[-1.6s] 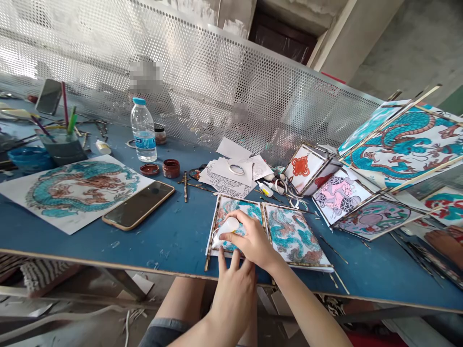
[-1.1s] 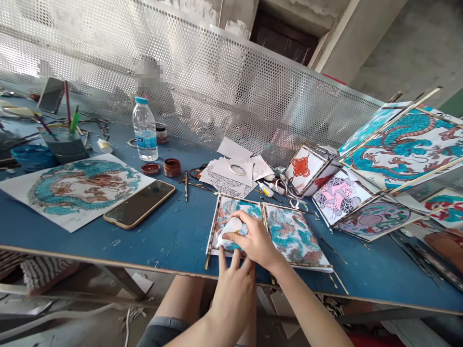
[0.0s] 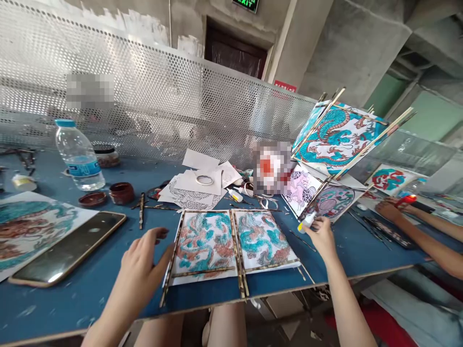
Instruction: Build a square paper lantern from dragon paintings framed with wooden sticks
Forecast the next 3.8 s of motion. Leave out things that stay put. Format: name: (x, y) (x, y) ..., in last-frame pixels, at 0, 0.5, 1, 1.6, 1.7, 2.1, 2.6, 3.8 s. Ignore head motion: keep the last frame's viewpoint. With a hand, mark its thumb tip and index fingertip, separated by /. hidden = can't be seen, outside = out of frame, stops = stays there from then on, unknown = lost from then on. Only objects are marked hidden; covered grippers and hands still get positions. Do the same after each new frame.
stick-framed paper lantern with teal and brown dragons: (235, 243) (235, 243) (236, 244) (236, 236) (232, 236) (215, 245) (215, 243) (212, 225)
left hand: (173, 244)/(168, 236) (154, 231)/(149, 234) (181, 231)/(174, 232) (188, 219)/(188, 217) (183, 219)/(184, 219) (166, 225)/(169, 219) (167, 223)/(169, 218) (149, 203)/(160, 182)
right hand: (303, 225)/(317, 220) (305, 227)/(326, 218) (275, 223)/(277, 226) (278, 215)/(273, 220) (274, 217)/(271, 223) (271, 217)/(269, 215) (275, 212)/(278, 198) (271, 207)/(270, 210)

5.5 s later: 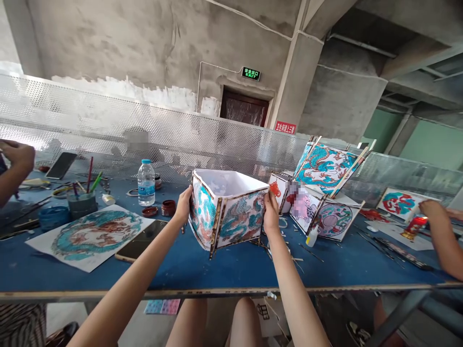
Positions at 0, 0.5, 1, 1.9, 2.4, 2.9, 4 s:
stick-framed paper lantern with teal and brown dragons: (228, 210) (222, 218) stops
right hand: (267, 195)/(264, 189) (260, 216)/(256, 209) (268, 236)/(269, 240) (241, 254)/(248, 241) (251, 257)/(253, 255) (205, 271)/(208, 265) (200, 269)/(203, 267)

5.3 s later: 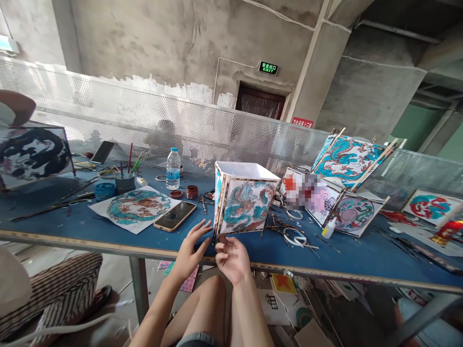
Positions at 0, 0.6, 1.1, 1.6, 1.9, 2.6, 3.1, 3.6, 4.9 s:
left hand: (210, 239)/(215, 229) (210, 239)/(214, 228) (210, 239)/(215, 228) (210, 240)/(215, 228) (210, 239)/(215, 227) (211, 240)/(215, 227) (211, 240)/(215, 227) (211, 240)/(215, 227) (223, 225)/(209, 201)
right hand: (225, 238)/(225, 234) (225, 237)/(225, 233) (226, 237)/(224, 233) (226, 237)/(223, 232) (225, 237)/(224, 232) (225, 237)/(224, 234) (224, 238)/(222, 233) (224, 238)/(223, 234) (273, 224)/(275, 216)

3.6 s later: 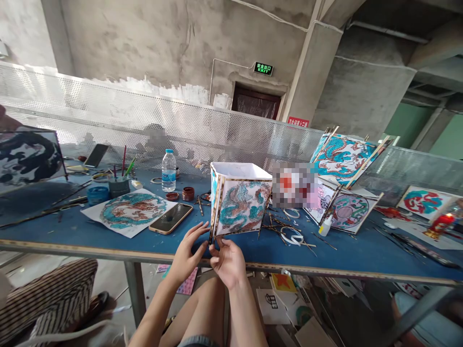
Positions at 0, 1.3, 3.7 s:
left hand: (207, 242)/(211, 229) (219, 226)/(205, 203) (203, 170)/(214, 165)
right hand: (220, 239)/(219, 235) (269, 224)/(271, 215) (278, 186)/(273, 176)

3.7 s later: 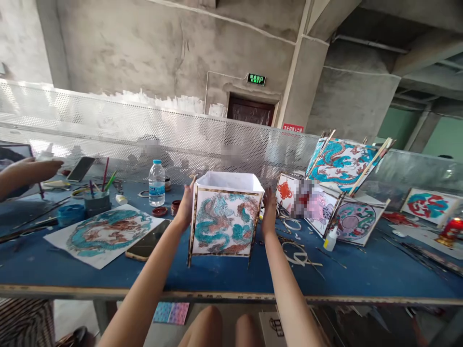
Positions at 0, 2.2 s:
right hand: (276, 199)/(269, 187) (276, 217)/(274, 216)

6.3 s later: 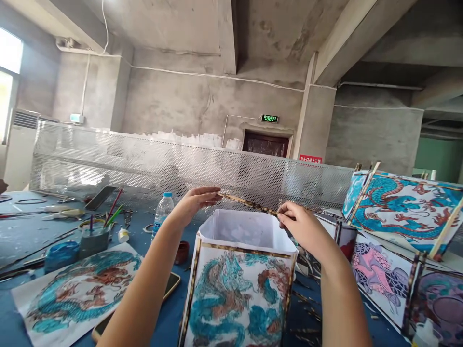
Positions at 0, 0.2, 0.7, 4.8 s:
left hand: (216, 194)/(221, 190) (220, 202)/(224, 201) (218, 207)/(225, 207) (217, 203)/(223, 201)
right hand: (280, 214)/(279, 219) (279, 217)/(278, 219) (276, 216)/(274, 220) (299, 211)/(291, 208)

